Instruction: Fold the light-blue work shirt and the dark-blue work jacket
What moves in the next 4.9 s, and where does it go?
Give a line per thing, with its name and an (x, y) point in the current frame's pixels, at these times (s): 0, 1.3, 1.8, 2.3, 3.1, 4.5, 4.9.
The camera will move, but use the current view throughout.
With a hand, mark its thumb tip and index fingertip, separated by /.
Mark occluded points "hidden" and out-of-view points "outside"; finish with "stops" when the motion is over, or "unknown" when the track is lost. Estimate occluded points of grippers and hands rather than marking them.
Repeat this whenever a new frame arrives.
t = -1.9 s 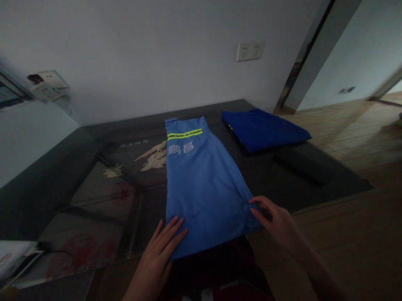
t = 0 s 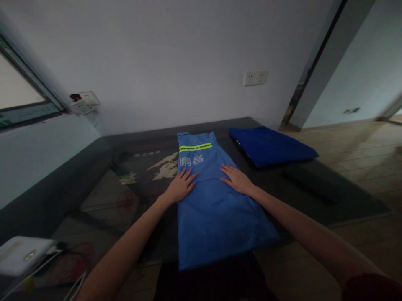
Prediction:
left hand: (195, 184)/(198, 174) (180, 180)/(177, 181) (183, 179)/(177, 185) (185, 180)/(181, 183) (182, 180)/(180, 183) (190, 188)/(195, 179) (199, 228)/(210, 212)
right hand: (220, 179)/(219, 169) (221, 179)/(220, 170) (221, 179)/(220, 170) (221, 179)/(220, 170) (221, 179)/(219, 170) (223, 183)/(222, 170) (235, 205)/(227, 190)

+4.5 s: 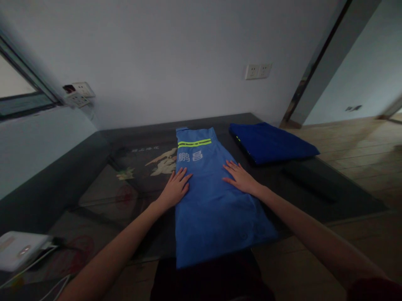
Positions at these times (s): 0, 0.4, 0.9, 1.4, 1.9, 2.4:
left hand: (189, 184)/(193, 175) (196, 224)/(208, 209) (196, 221)/(207, 208) (179, 256)/(197, 230) (187, 250)/(197, 232) (182, 217)/(184, 226)
right hand: (222, 179)/(221, 166) (233, 202)/(226, 186) (235, 203)/(227, 188) (270, 247)/(250, 218) (266, 237)/(250, 223) (262, 235)/(250, 219)

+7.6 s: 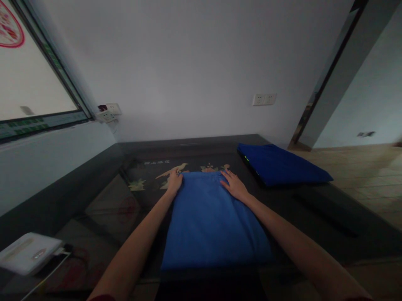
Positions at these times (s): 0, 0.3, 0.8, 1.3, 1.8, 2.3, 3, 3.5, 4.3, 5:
light-blue work shirt: (212, 217) (212, 218) (211, 218) (212, 218) (212, 218) (209, 205) (209, 199) (210, 199) (212, 198) (210, 195)
left hand: (183, 175)/(182, 168) (180, 174)/(182, 172) (182, 174)/(184, 171) (183, 173)/(184, 170) (183, 174)/(183, 170) (184, 170)/(183, 165) (191, 175)/(192, 170) (193, 180)/(194, 170) (174, 220)/(172, 208) (180, 226)/(177, 221)
right hand: (221, 181)/(221, 172) (232, 176)/(236, 178) (230, 179)/(231, 180) (233, 179)/(234, 180) (233, 180)/(234, 180) (231, 173)/(232, 174) (218, 175)/(219, 167) (222, 184)/(224, 175) (265, 219)/(265, 223) (250, 218)/(258, 221)

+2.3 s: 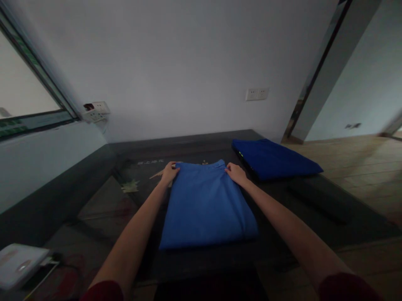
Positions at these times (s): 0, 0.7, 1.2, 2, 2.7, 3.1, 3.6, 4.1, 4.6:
light-blue work shirt: (205, 202) (205, 196) (206, 196) (207, 195) (206, 192) stops
left hand: (179, 169)/(177, 164) (186, 173)/(187, 168) (188, 178)/(189, 169) (169, 220)/(167, 208) (175, 226)/(172, 221) (175, 218)/(170, 219) (179, 224)/(173, 224) (178, 226)/(173, 226) (179, 227)/(174, 228)
right hand: (226, 170)/(227, 170) (213, 172)/(214, 164) (218, 181)/(219, 172) (259, 214)/(260, 217) (246, 213)/(253, 216) (250, 205)/(255, 206) (249, 209)/(255, 209) (249, 209)/(254, 213) (241, 217)/(253, 222)

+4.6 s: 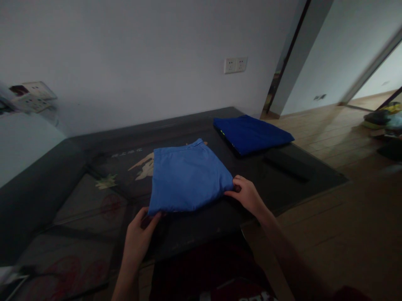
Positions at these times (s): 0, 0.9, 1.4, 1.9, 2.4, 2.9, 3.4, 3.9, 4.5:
left hand: (162, 212)/(158, 213) (159, 214)/(158, 214) (156, 212)/(156, 215) (156, 215)/(154, 217) (177, 207)/(177, 195) (180, 209)/(180, 194) unknown
right hand: (223, 191)/(234, 194) (231, 193)/(235, 193) (230, 192)/(233, 194) (232, 196)/(239, 197) (230, 181)/(234, 181) (231, 191)/(231, 182) (230, 192)/(229, 178) (233, 192)/(228, 180) (235, 194)/(228, 180)

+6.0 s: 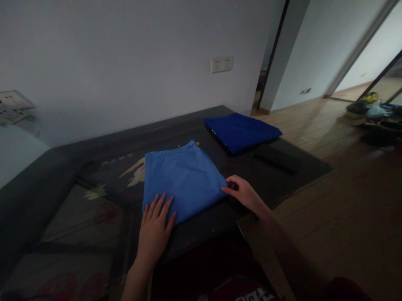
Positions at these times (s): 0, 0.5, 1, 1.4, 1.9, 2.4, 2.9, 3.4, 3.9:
left hand: (174, 213)/(173, 198) (173, 213)/(173, 197) (173, 213)/(172, 197) (173, 212)/(172, 196) (170, 176)/(169, 167) (171, 176)/(169, 166) (166, 160)/(160, 153) stops
right hand: (221, 188)/(226, 188) (221, 192)/(229, 192) (226, 189)/(231, 193) (236, 184)/(233, 184) (181, 177)/(180, 166) (189, 168)/(188, 159) (185, 154)/(186, 147) unknown

